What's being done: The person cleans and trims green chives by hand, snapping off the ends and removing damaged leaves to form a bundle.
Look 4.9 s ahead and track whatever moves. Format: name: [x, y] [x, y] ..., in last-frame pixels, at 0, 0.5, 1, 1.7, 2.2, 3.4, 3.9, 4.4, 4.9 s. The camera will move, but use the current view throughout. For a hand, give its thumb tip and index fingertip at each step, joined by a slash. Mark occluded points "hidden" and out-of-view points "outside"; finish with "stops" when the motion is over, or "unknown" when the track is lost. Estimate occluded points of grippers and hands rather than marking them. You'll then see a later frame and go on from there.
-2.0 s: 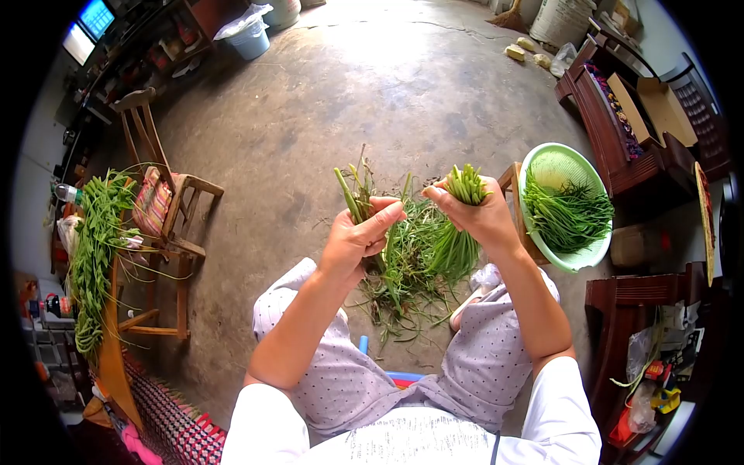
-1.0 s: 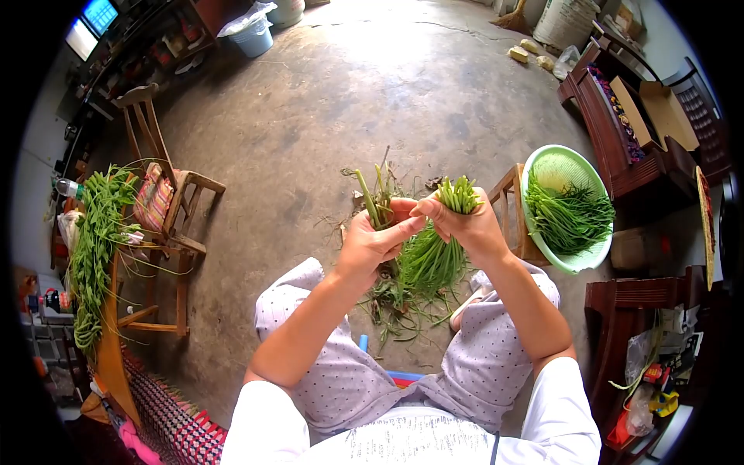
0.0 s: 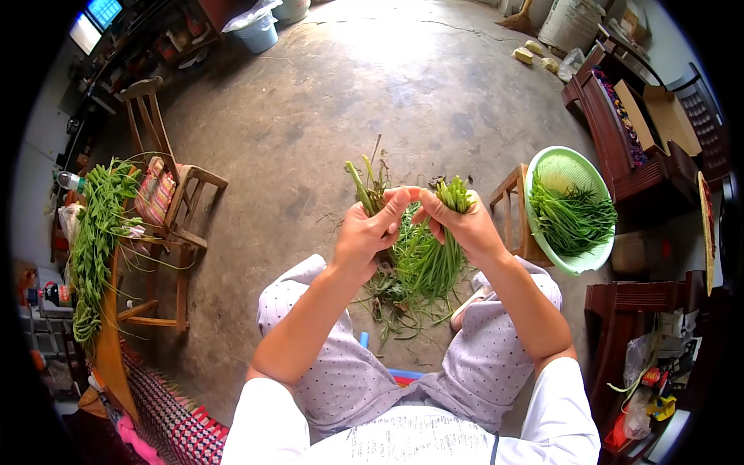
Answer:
bundle of trimmed green chives: [442, 235] [460, 231] [454, 228] [478, 221] [502, 217] [458, 230] [467, 217] [487, 200] [450, 231]
small bunch of untrimmed chives: [373, 209] [372, 209] [391, 214] [357, 186] [330, 184] [408, 217] [407, 225] stops
left hand: [403, 193]/[414, 195] [398, 185]/[410, 193] [413, 224]/[408, 194] [350, 178]/[362, 177] [323, 170]/[332, 166] [423, 211]/[418, 200] [418, 216]/[414, 203] [408, 222]/[413, 211] [412, 220]/[421, 220]
right hand: [426, 194]/[418, 211] [456, 174]/[450, 196] [424, 203]/[422, 196] [479, 174]/[469, 169] [534, 158]/[515, 155] [438, 192]/[435, 191] [443, 192]/[449, 197] [463, 172]/[466, 169] [424, 209]/[429, 216]

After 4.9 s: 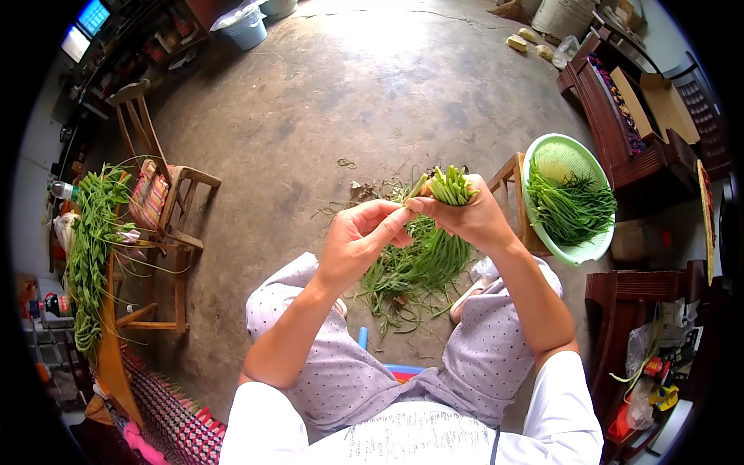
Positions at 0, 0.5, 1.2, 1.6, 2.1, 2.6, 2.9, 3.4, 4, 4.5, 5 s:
bundle of trimmed green chives: [443, 226] [469, 215] [456, 215] [461, 217] [469, 205] [453, 177] [452, 173] [461, 206] [469, 227] [470, 219] [484, 217]
small bunch of untrimmed chives: [395, 221] [390, 226] [396, 233] [400, 233] [427, 184] hidden hidden hidden hidden hidden hidden
single green chive stalk: hidden hidden hidden hidden hidden hidden [336, 223] [386, 192] [421, 222] [414, 211] [381, 217]
left hand: [403, 215]/[412, 214] [395, 210]/[410, 220] [393, 208]/[411, 223] [401, 208]/[418, 223] [351, 229]/[354, 194] [332, 242]/[330, 248] [326, 220]/[325, 222] [375, 169]/[375, 172] [415, 215]/[420, 210] [415, 214]/[417, 215] [367, 221]/[359, 216]
right hand: [415, 204]/[420, 210] [454, 167]/[455, 167] [426, 193]/[426, 195] [429, 184]/[431, 193] [470, 151]/[464, 153] [462, 146]/[459, 151] [453, 146]/[451, 150] [430, 181]/[427, 179] [436, 200]/[436, 204] [447, 179]/[442, 180] [465, 167]/[458, 169]

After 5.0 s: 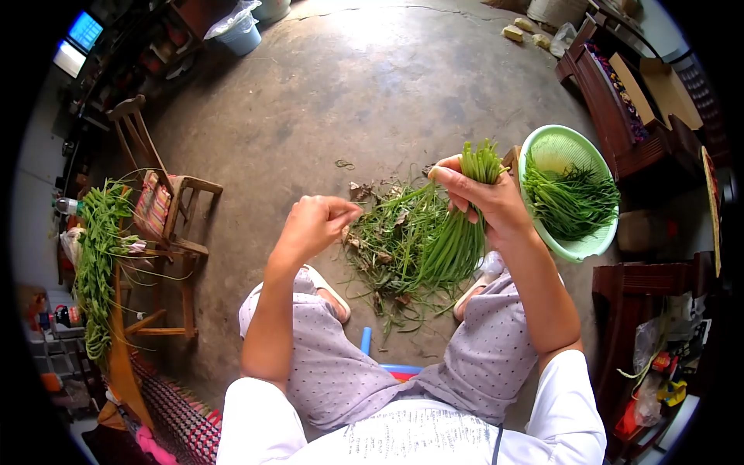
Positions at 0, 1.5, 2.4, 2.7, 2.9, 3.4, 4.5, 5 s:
bundle of trimmed green chives: [466, 221] hidden [441, 219] [448, 219] [454, 219] [427, 223] [450, 203] [465, 165]
single green chive stalk: [370, 221] [388, 223] [385, 228] [403, 213] [417, 197] hidden hidden hidden
left hand: [355, 226]/[348, 221] [388, 213]/[396, 211] [381, 206]/[396, 206] [377, 195]/[384, 190] [347, 180]/[349, 183] [450, 254]/[447, 229] [360, 179]/[406, 214] [390, 219]/[384, 217]

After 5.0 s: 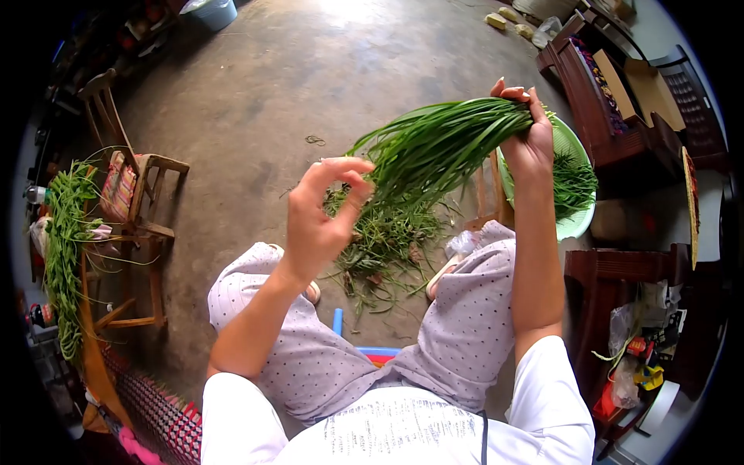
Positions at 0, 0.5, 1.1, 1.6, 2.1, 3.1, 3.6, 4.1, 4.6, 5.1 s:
bundle of trimmed green chives: [448, 137] [450, 134] [456, 135] [465, 128] [469, 127] [462, 133] [463, 131] [465, 136] [451, 144] [451, 145]
left hand: [371, 186]/[364, 185] [421, 208]/[417, 192] [416, 189]/[412, 190] [406, 217]/[409, 211] [411, 218]/[399, 230] [403, 195]/[401, 183] [403, 208]/[408, 201] [384, 223]/[387, 212] [369, 181]/[377, 162] [382, 186]/[389, 174]
right hand: [532, 87]/[529, 102] [532, 90]/[527, 102] [540, 94]/[531, 107] [557, 97]/[546, 107] [564, 99]/[556, 107] [553, 97]/[552, 110] [558, 98]/[556, 111] [560, 100]/[560, 115] [541, 95]/[541, 112] [536, 94]/[535, 111]

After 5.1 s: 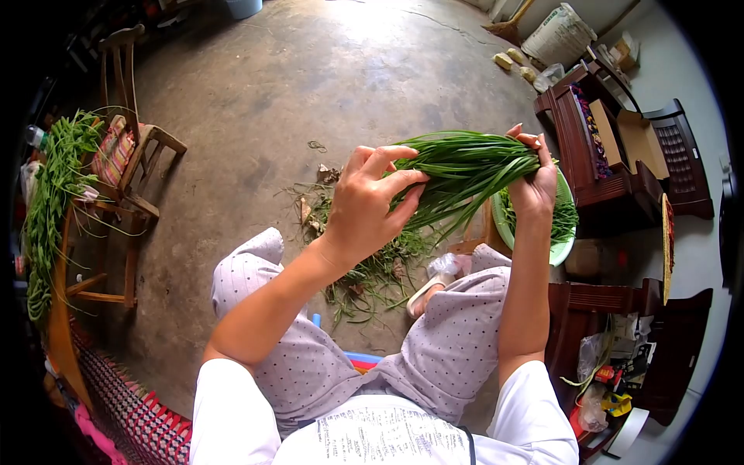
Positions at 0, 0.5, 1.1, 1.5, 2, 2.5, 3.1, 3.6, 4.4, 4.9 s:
bundle of trimmed green chives: [465, 166] [467, 164] [468, 163] [469, 164] [472, 162] [471, 164] [480, 168] [486, 175] [489, 173] [495, 169]
withered yellow chive leaf: hidden hidden hidden hidden hidden hidden [347, 181] [304, 143] hidden hidden
left hand: [414, 189]/[423, 179] [422, 175]/[421, 167] [426, 170]/[428, 160] [424, 172]/[426, 161] [427, 175]/[431, 164] [432, 189]/[434, 183] [300, 168]/[304, 165] [234, 122]/[242, 114] [331, 176]/[336, 148] [400, 206]/[401, 206]
right hand: [542, 134]/[541, 147] [540, 133]/[537, 145] [538, 135]/[538, 147] [541, 135]/[539, 146] [541, 135]/[540, 146] [545, 137]/[540, 146] [559, 143]/[555, 154] [568, 150]/[564, 162] [571, 149]/[568, 161] [581, 147]/[580, 159]

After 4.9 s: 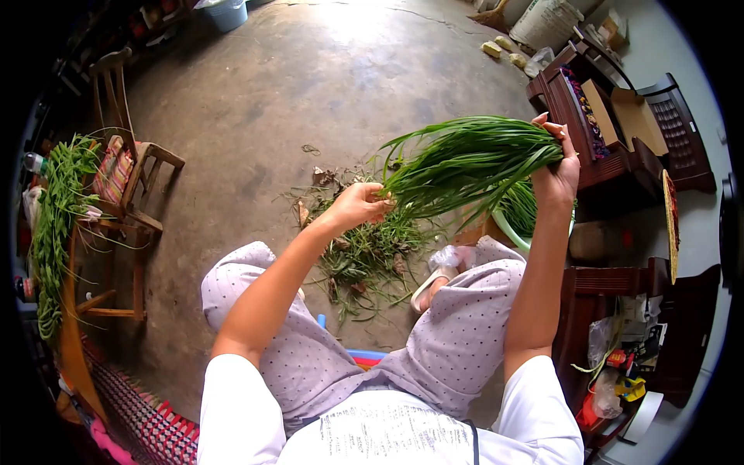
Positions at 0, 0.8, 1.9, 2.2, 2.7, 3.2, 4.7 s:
bundle of trimmed green chives: [479, 156] [488, 156] [469, 146] [471, 143] [476, 143] [473, 141] [477, 154]
left hand: [389, 202]/[390, 201] [360, 194]/[366, 186] [405, 179]/[400, 173] [410, 171]/[404, 166] [417, 173]/[417, 157] [418, 177]/[419, 153] [392, 184]/[402, 178]
right hand: [566, 125]/[566, 138] [573, 131]/[572, 143] [553, 118]/[552, 130] [553, 120]/[553, 130] [556, 121]/[555, 130] [554, 122]/[554, 131] [553, 125]/[551, 137]

